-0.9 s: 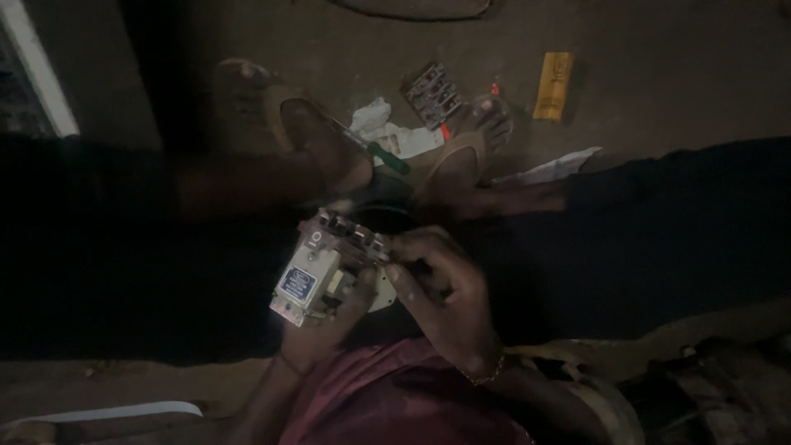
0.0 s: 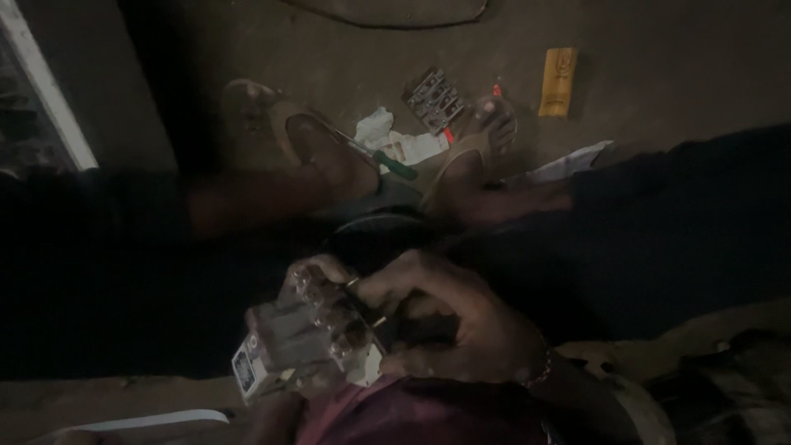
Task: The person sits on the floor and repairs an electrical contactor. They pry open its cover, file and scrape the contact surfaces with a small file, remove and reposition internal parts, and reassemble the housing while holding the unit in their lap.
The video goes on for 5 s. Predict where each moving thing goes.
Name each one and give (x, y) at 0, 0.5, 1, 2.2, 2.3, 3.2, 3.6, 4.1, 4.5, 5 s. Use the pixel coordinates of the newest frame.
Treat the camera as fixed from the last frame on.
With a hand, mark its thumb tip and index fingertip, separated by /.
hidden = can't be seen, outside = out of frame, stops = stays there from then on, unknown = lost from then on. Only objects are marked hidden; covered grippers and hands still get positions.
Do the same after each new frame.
electrical contactor with blue label: (307, 341) (298, 354) (298, 314) (310, 272) (313, 271) (318, 277) (316, 280) (317, 290) (314, 289) (324, 294)
thin brown insulating plate: (363, 316) (354, 333) (353, 295) (354, 265) (356, 264) (376, 270) (393, 245) (377, 280) (377, 281) (391, 273)
left hand: (349, 338)/(338, 271) (340, 376)/(323, 306) (307, 289)/(316, 284) (342, 295)/(322, 263) (344, 294)/(324, 262) (352, 298)/(324, 258) (351, 299)/(322, 254) (362, 302)/(318, 254) (358, 303)/(319, 255) (368, 313)/(331, 256)
right hand: (394, 370)/(367, 281) (389, 403)/(332, 283) (383, 355)/(334, 252) (373, 321)/(337, 218) (377, 321)/(341, 217) (393, 328)/(358, 223) (408, 310)/(398, 223) (396, 341)/(383, 261) (399, 350)/(388, 259) (408, 341)/(381, 209)

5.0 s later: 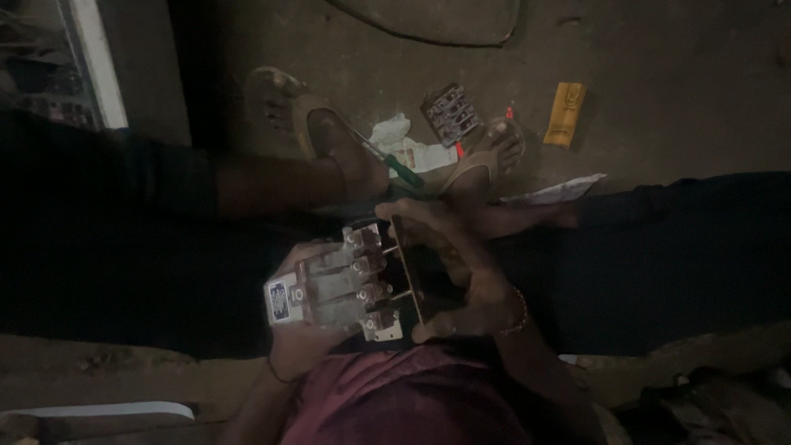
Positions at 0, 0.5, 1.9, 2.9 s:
electrical contactor with blue label: (332, 287) (326, 287) (361, 285) (360, 282)
thin brown insulating plate: (408, 271) (406, 281) (455, 239) (436, 246)
left hand: (373, 310)/(343, 250) (367, 308)/(335, 251) (392, 310)/(370, 252) (389, 305)/(368, 253)
right hand: (418, 339)/(404, 208) (416, 345)/(397, 222) (479, 256)/(422, 204) (455, 293)/(412, 199)

